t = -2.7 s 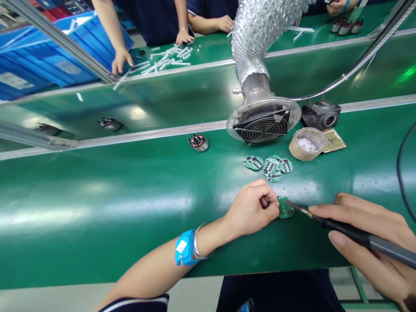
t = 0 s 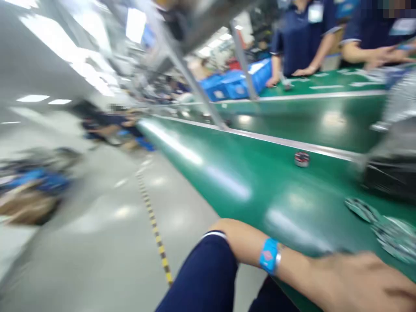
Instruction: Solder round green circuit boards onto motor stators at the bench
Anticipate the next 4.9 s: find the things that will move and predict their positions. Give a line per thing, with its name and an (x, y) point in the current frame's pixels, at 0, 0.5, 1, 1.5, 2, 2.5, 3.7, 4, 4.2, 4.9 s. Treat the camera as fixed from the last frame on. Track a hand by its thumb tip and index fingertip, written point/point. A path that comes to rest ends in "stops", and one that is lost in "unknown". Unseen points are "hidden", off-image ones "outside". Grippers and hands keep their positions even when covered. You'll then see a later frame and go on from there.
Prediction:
round green circuit board with attached stator: hidden hidden outside (410, 307) (411, 306) (406, 302) outside stops
motor stator with copper coils: (302, 159) (302, 159) (302, 159) (302, 159) (302, 159) (302, 159) (368, 253) (399, 278) (405, 280) (401, 280)

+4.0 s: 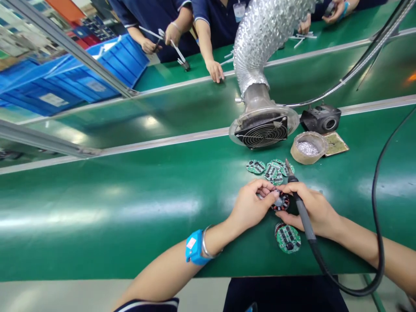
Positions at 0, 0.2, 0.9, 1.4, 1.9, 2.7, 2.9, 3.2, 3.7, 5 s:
soldering iron: (304, 214) (304, 211) (315, 196) (311, 205) (307, 220) (304, 222) (330, 228) (335, 259) (325, 264) (339, 223)
round green circuit board: hidden hidden (276, 172) (279, 187) (280, 204) stops
left hand: (279, 195)/(275, 191) (277, 197)/(266, 197) (269, 179)/(272, 165) (268, 191)/(276, 191) (269, 205)/(270, 205) (273, 206)/(270, 208) (272, 206)/(271, 209) (271, 205)/(271, 209) (271, 206)/(271, 210) (244, 186)/(244, 183)
right hand: (281, 210)/(281, 193) (284, 210)/(283, 192) (294, 186)/(296, 181) (284, 199)/(289, 185) (290, 210)/(280, 198) (288, 206)/(275, 202) (308, 216)/(292, 201) (320, 240)/(302, 231) (313, 245)/(296, 234) (322, 210)/(316, 191)

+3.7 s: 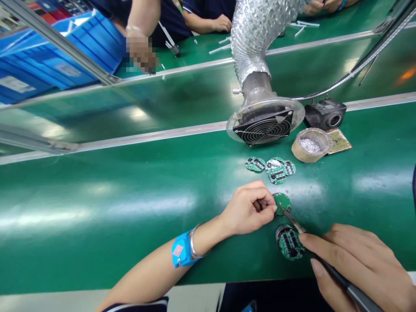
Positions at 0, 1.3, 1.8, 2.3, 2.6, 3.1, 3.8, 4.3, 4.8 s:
soldering iron: (338, 277) (350, 230) (343, 227) (336, 225) (332, 223) (314, 225) (310, 230) (307, 228) (365, 270)
motor stator with copper coils: hidden (124, 118) (113, 116) (159, 125) (208, 156) stops
left hand: (273, 208)/(273, 212) (244, 187)/(244, 184) (131, 118)/(101, 113) (173, 128)/(160, 116) (226, 181)/(222, 164) (273, 208)/(269, 210) (278, 215)/(274, 224) (277, 209)/(275, 210) (274, 211)/(280, 212)
right hand: (322, 254)/(304, 242) (329, 214)/(326, 195) unknown

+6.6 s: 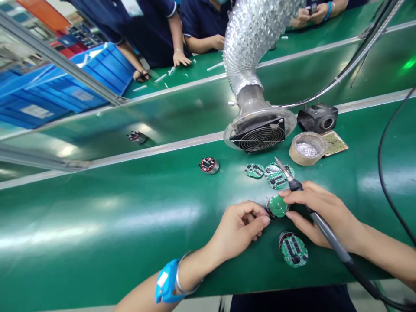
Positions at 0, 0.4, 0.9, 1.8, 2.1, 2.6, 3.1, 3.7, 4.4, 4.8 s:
soldering iron: (317, 219) (316, 213) (303, 214) (337, 218) (344, 215) (330, 208) (303, 208) (311, 207) (315, 206) (306, 211)
left hand: (270, 219)/(266, 222) (276, 208)/(277, 215) (269, 205)/(269, 211) (268, 206)/(269, 208) (267, 206)/(268, 208) (272, 214)/(270, 203) (275, 212)/(271, 201) (278, 216)/(272, 208) (295, 233)/(286, 206) (284, 221)/(284, 200)
right hand: (293, 211)/(286, 203) (292, 206)/(281, 197) (286, 203)/(273, 196) (318, 214)/(305, 214) (330, 211)/(314, 207) (304, 202)/(296, 200) (281, 197)/(270, 200) (288, 214)/(286, 206) (290, 227)/(289, 200) (284, 233)/(281, 200)

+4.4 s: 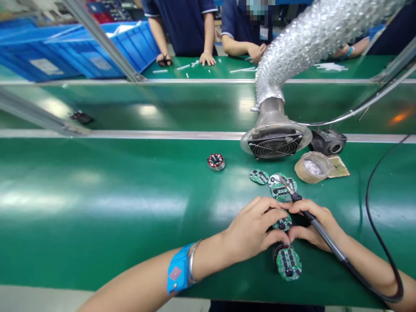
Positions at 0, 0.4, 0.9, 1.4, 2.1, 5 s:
soldering iron: (315, 224) (305, 227) (296, 233) (296, 238) (305, 230) hidden
round green circuit board: (282, 222) (291, 222) (291, 222) (291, 218) (281, 219) (204, 105)
motor stator with copper coils: (216, 162) (216, 162) (216, 162) (216, 162) (216, 162) (228, 191)
left hand: (293, 246)/(289, 218) (283, 232)/(287, 211) (280, 230)/(286, 214) (289, 242)/(284, 204) (269, 216)/(270, 219) (225, 200)/(240, 187)
right hand: (288, 240)/(291, 213) (281, 244)/(283, 211) (279, 235)/(281, 214) (283, 233)/(282, 211) (286, 232)/(286, 215) unknown

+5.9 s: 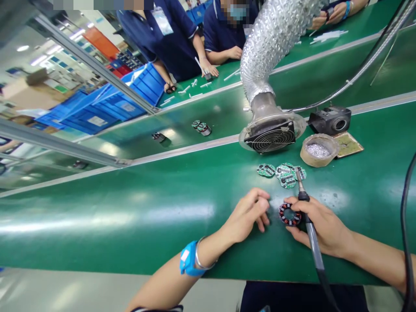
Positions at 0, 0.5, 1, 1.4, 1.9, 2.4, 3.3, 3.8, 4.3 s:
soldering iron: (310, 228) (321, 230) (326, 222) (337, 226) (333, 229) (331, 229) (342, 245) (358, 285) (357, 285)
round green circuit board: hidden hidden (271, 186) (301, 218) (301, 215) stops
left hand: (273, 209)/(271, 205) (266, 205)/(259, 211) (269, 191)/(273, 191) (292, 213)/(291, 219) (283, 214)/(290, 218) (297, 224)/(294, 223) (292, 222)/(293, 224) stops
right hand: (294, 222)/(290, 210) (302, 226)/(298, 213) (305, 226)/(302, 205) (312, 230)/(306, 212) (305, 225)/(303, 212) (305, 226)/(301, 206) (323, 232)/(304, 213) (349, 270)/(326, 250) (349, 272)/(322, 250)

